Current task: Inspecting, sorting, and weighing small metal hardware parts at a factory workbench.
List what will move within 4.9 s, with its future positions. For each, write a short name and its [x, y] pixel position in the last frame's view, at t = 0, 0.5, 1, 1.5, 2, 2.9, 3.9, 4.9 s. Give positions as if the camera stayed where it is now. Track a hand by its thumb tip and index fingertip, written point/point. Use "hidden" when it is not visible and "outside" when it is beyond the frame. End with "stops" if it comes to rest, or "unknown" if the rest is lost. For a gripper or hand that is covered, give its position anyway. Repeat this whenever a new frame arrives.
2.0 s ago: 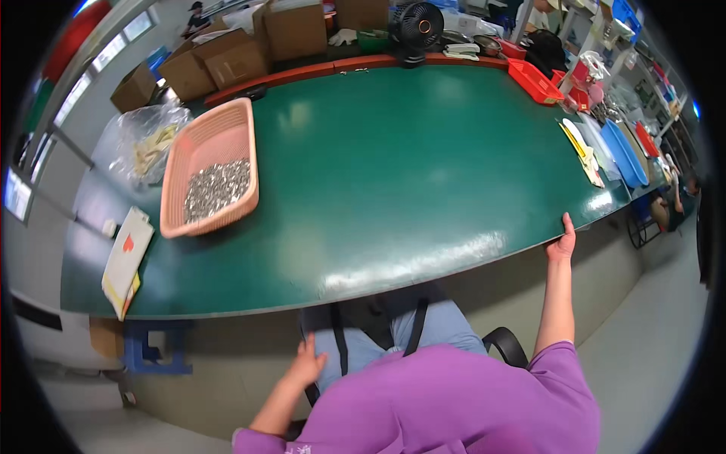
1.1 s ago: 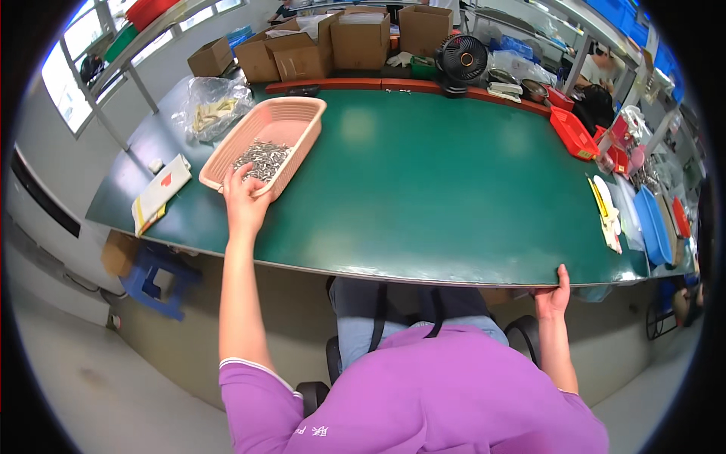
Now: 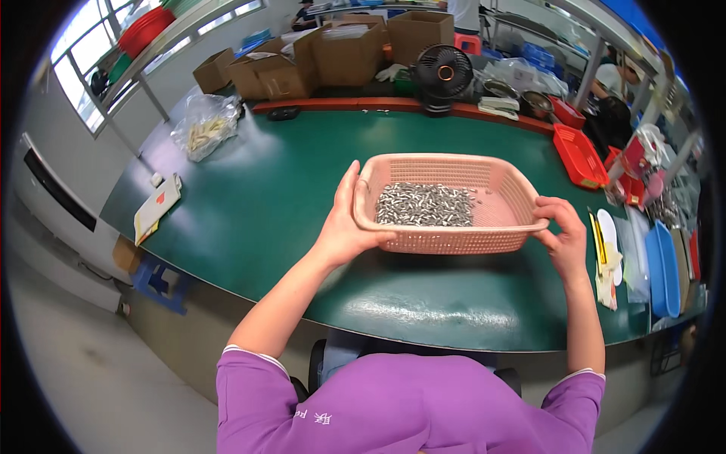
pink plastic basket: [449, 204] [450, 202] [442, 209] [420, 197] [343, 190] stops
pile of small metal parts: [424, 205] [424, 198] [426, 201] [417, 187] [381, 184] stops
yellow printed cloth: [205, 135] [205, 135] [205, 135] [205, 135] [205, 135] [204, 129] [234, 110] [201, 179]
clear plastic bag: [205, 126] [205, 126] [205, 126] [205, 126] [205, 126] [200, 144] [209, 139] [209, 139]
left hand: [394, 238]/[351, 164] [339, 178]/[367, 152] [349, 202]/[344, 167] [195, 232]/[187, 229] [192, 229]/[185, 226] unknown
right hand: [532, 231]/[539, 215] [540, 208]/[547, 198] [519, 256]/[537, 240] [501, 257]/[500, 224] [223, 164]/[218, 159] [216, 132]/[219, 134] [249, 105]/[253, 102] [211, 155]/[201, 148]

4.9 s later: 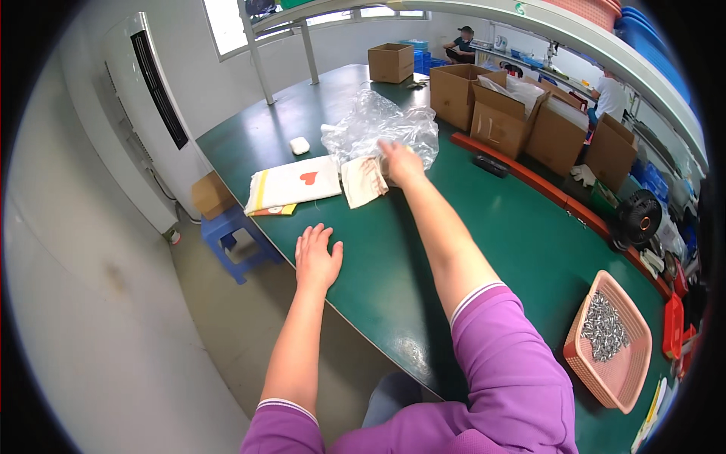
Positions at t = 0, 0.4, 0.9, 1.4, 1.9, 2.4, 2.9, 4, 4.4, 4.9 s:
pink plastic basket: [609, 340] [609, 340] [609, 340] [620, 384] [606, 394] [606, 394] [606, 394] [643, 369] [661, 332] [663, 309]
pile of small metal parts: [605, 328] [605, 328] [605, 328] [608, 365] [600, 378] [600, 378] [600, 378] [626, 354] [642, 322] [620, 313]
yellow printed cloth: [364, 179] [466, 120] [512, 339] [534, 329] [665, 353] [665, 292] [633, 315] [636, 344] stops
left hand: [337, 244]/[328, 230] [336, 239]/[326, 226] [416, 275]/[408, 250] [501, 217]/[494, 204] [675, 296]/[684, 290] [656, 211]/[667, 208] [558, 294]/[573, 289] [607, 328]/[601, 330] [611, 330]/[609, 332] [594, 345]/[602, 335]
right hand: [391, 160]/[381, 144] [490, 68]/[471, 46] [590, 375]/[591, 333] [599, 425]/[604, 418] [645, 328]/[657, 286] [670, 290]/[669, 277] [628, 364]/[627, 356] unknown

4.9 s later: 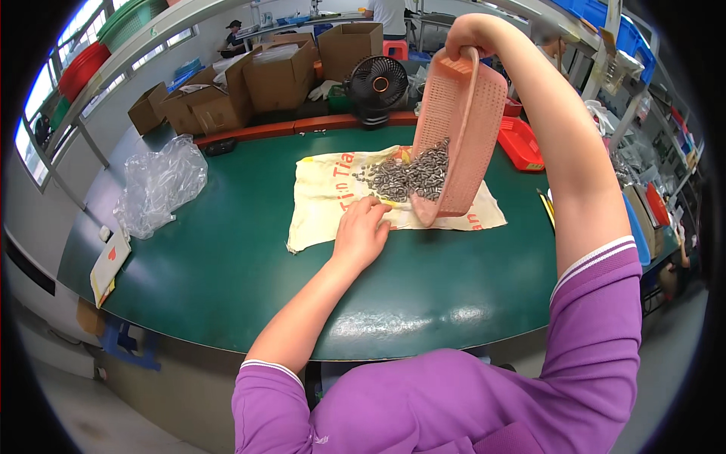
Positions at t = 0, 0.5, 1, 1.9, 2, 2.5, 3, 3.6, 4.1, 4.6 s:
pink plastic basket: [457, 136] [432, 126] [420, 122] [422, 143] [402, 151] [217, 193] [211, 194] stops
pile of small metal parts: [411, 175] [408, 178] [408, 186] [408, 186] [408, 186] [408, 186] [408, 186] [405, 212] [405, 244] [405, 244]
yellow printed cloth: [391, 195] [391, 195] [391, 195] [391, 195] [391, 195] [399, 194] [398, 191] [399, 220] [389, 257] [389, 257]
left hand: [386, 222]/[388, 207] [389, 235]/[390, 232] [387, 231]/[389, 231] [336, 181]/[339, 186] [321, 190]/[320, 194] [178, 231]/[180, 236] [314, 235]/[321, 225] [303, 284]/[308, 281] [330, 269]/[334, 259] [311, 230]/[306, 207]
right hand: [456, 56]/[455, 53] [396, 49]/[392, 42] [375, 65]/[354, 65] [500, 113]/[493, 84] [477, 122]/[472, 95] [481, 233]/[473, 208] [478, 225]/[476, 221] [492, 267]/[490, 263] [487, 252]/[480, 243] [477, 200]/[465, 194]

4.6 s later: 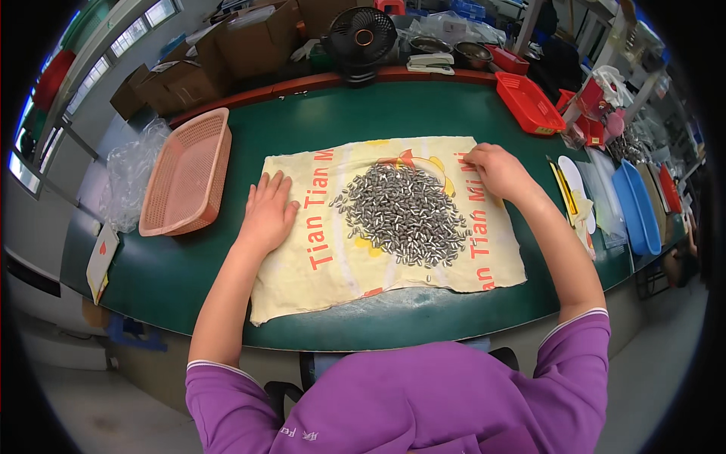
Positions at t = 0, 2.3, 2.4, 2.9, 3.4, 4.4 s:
left hand: [292, 203]/[286, 177] [293, 195]/[294, 190] stops
right hand: [479, 166]/[465, 158] [283, 113]/[287, 100] [277, 114]/[288, 102] [282, 118]/[296, 114] [284, 171]/[300, 165] [302, 96]/[303, 96]

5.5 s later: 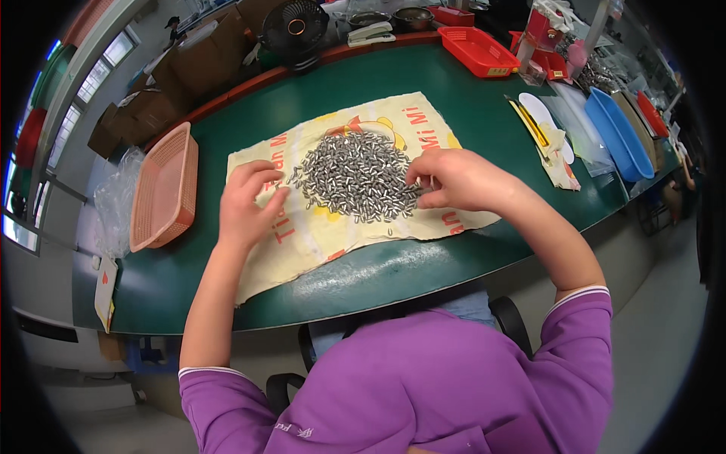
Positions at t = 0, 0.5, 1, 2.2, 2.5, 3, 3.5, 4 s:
left hand: [282, 195]/[276, 181] [366, 252]/[367, 246] [364, 223]/[359, 195] [362, 237]/[359, 210] [333, 208]/[326, 187] [340, 219]/[336, 205] [358, 230]/[354, 222] [347, 232]/[347, 220]
right hand: [425, 203]/[415, 182] [371, 206]/[371, 201] [413, 217]/[390, 176] [403, 205]/[392, 187] [360, 202]/[348, 188] [399, 224]/[394, 211] [398, 216]/[393, 206] [398, 208]/[393, 199]

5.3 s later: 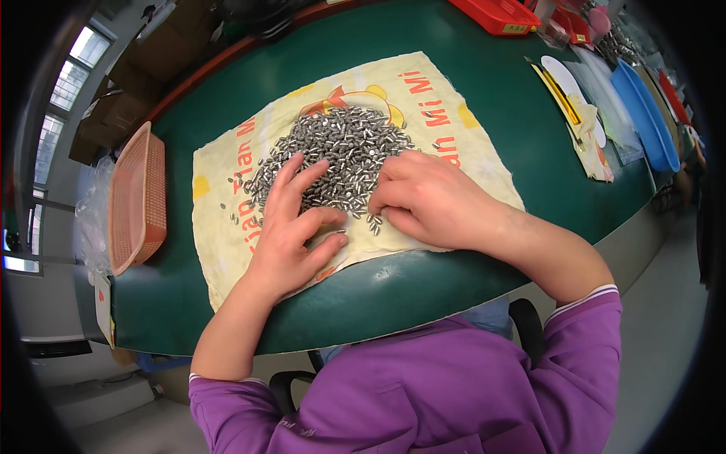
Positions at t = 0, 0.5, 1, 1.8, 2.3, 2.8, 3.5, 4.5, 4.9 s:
yellow utility knife: [559, 96] [559, 96] [544, 68] [355, 220] [340, 241] [337, 252] [346, 251] stops
left hand: [338, 236]/[338, 221] [350, 222]/[356, 210] [268, 260]/[263, 250] [299, 269]/[290, 257] [308, 271]/[300, 263] [305, 271]/[300, 263] [291, 269]/[290, 265] [303, 273]/[293, 264] [305, 274]/[297, 264]
right hand: [389, 208]/[381, 205] [380, 178]/[373, 173] [539, 70]/[536, 64] [382, 229]/[332, 196] [363, 249]/[337, 231] [365, 260]/[329, 243] [368, 261]/[331, 249] [367, 264]/[329, 250] [365, 266]/[328, 255]

